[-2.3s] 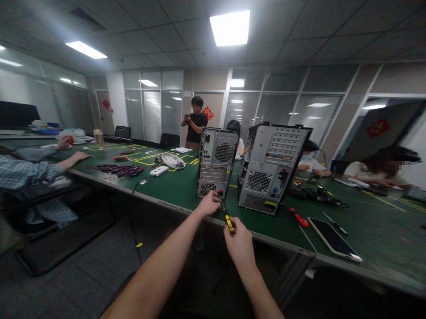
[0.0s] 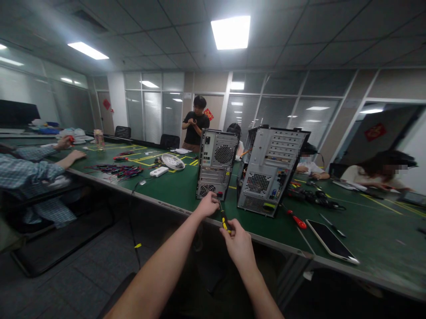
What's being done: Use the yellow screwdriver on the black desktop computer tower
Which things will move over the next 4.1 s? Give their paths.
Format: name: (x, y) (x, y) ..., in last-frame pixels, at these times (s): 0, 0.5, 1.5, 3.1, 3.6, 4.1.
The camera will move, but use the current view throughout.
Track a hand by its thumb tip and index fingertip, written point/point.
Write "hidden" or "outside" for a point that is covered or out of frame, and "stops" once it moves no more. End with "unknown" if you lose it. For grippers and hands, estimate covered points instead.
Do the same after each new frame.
left hand: (218, 206)/(217, 197) (217, 206)/(217, 197) (218, 205)/(218, 197) (217, 205)/(217, 197) (204, 186)/(195, 181) (205, 193)/(198, 183)

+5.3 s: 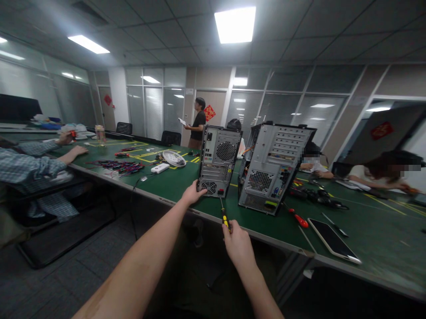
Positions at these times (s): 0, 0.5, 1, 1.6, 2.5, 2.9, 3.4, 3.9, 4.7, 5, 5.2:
right hand: (226, 225)/(226, 226) (227, 222)/(227, 219) (230, 226)/(227, 217) (227, 220)/(227, 224) (226, 220)/(228, 226) (228, 223)/(227, 216) stops

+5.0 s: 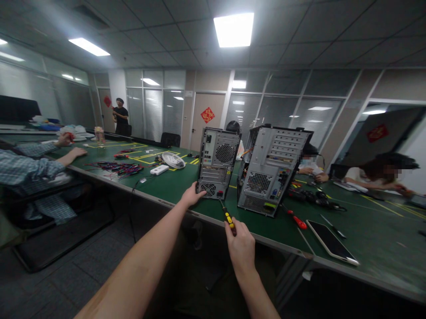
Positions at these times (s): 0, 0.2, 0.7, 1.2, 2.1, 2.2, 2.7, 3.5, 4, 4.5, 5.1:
right hand: (228, 223)/(230, 218) (226, 223)/(229, 219) (220, 225)/(225, 227) (227, 224)/(224, 218) (226, 222)/(226, 218) (228, 222)/(227, 218) (226, 223)/(225, 226) (227, 223)/(226, 222) (229, 226)/(225, 219) (226, 224)/(225, 225) (231, 224)/(228, 219)

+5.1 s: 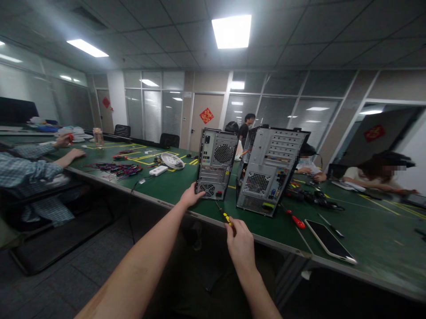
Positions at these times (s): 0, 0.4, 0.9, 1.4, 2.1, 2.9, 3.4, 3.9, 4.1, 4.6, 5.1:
right hand: (229, 224)/(226, 219) (226, 231)/(225, 228) (226, 230)/(225, 224) (227, 231)/(226, 224) (227, 231)/(226, 224) (228, 231)/(226, 223) (228, 231)/(226, 223) (225, 229)/(224, 222) stops

